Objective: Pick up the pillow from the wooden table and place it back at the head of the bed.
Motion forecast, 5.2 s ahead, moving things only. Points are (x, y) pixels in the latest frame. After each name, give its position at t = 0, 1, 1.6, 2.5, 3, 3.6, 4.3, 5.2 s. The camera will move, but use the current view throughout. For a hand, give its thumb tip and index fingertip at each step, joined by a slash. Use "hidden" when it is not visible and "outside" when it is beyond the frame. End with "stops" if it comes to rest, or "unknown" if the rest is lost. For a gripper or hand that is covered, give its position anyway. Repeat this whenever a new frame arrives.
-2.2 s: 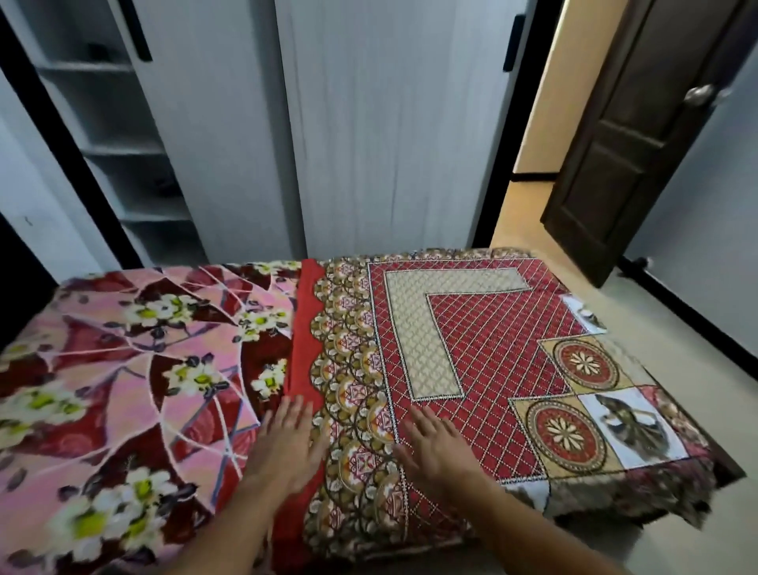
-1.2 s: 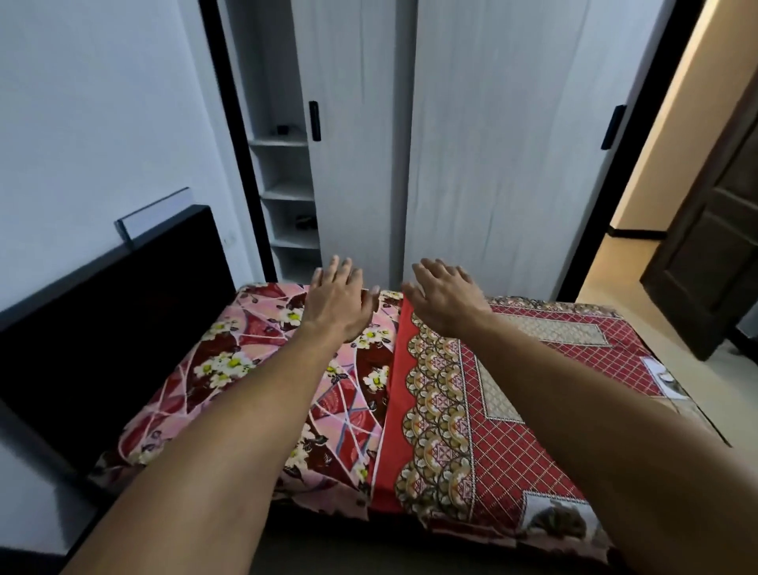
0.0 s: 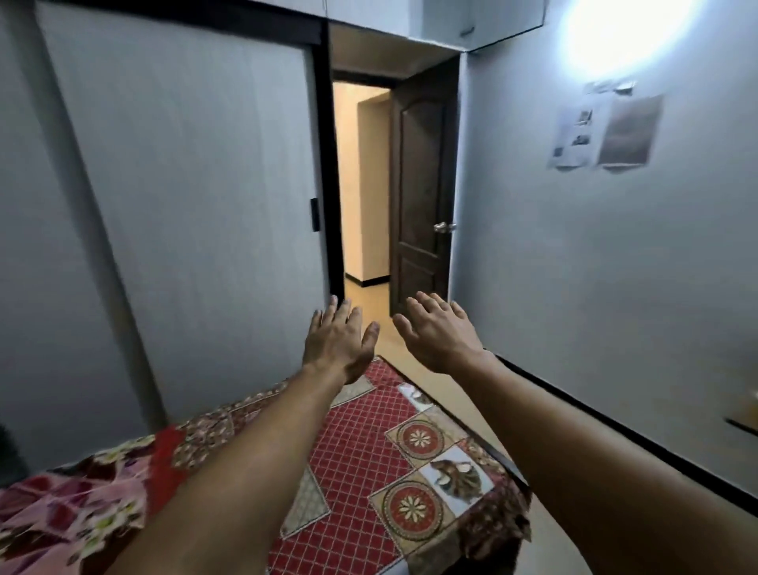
left hand: (377, 319)/(357, 302) (695, 293)/(676, 279) outside outside outside outside outside outside
right hand: (397, 314)/(409, 296) (746, 314)/outside outside outside outside outside outside outside

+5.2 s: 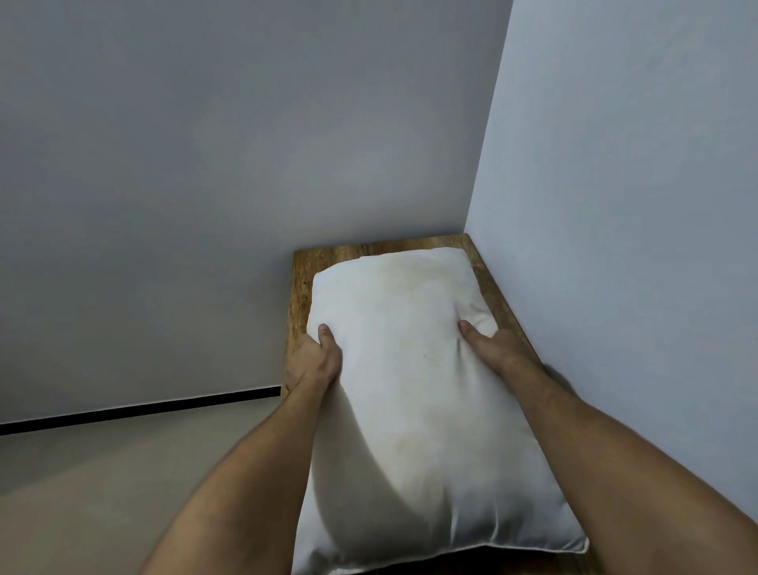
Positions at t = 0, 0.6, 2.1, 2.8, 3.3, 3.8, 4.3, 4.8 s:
white pillow: (412, 379) (367, 353) hidden hidden hidden hidden hidden hidden
left hand: (322, 325)/(307, 339) (240, 287)/(227, 306) unknown
right hand: (457, 318)/(488, 329) (423, 262)/(443, 264) unknown

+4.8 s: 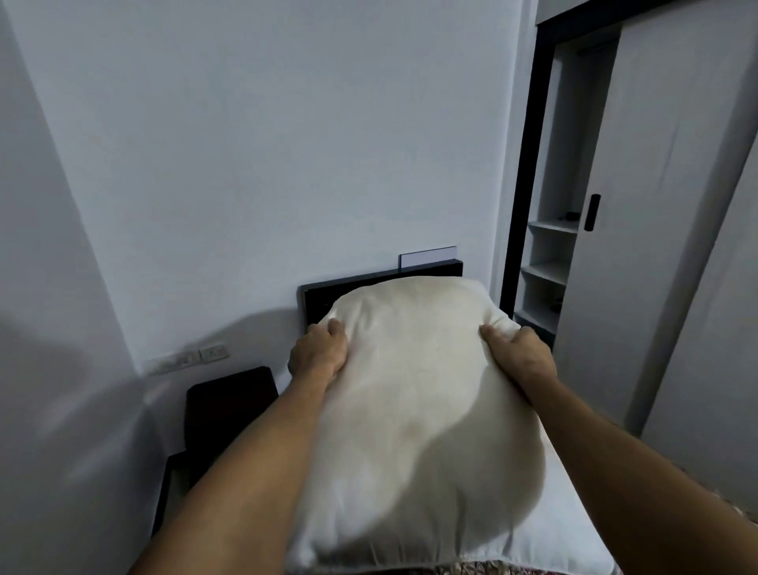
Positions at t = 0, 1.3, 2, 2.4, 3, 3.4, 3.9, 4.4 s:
white pillow: (422, 398) (363, 300) (370, 278) (371, 274) (378, 277) (385, 293) (393, 308) (392, 319)
left hand: (332, 319)/(319, 334) (329, 246)/(325, 256) (350, 230)/(343, 236) (360, 228)/(353, 232) (377, 239)/(372, 240) (388, 262)/(382, 262) (395, 281)/(391, 278) (394, 294)/(390, 290)
right hand: (486, 324)/(511, 338) (406, 264)/(425, 278) (406, 256)/(420, 269) (407, 261)/(418, 275) (408, 281)/(414, 294) (410, 302)/(416, 312) (412, 321)/(415, 334) (407, 333)/(405, 349)

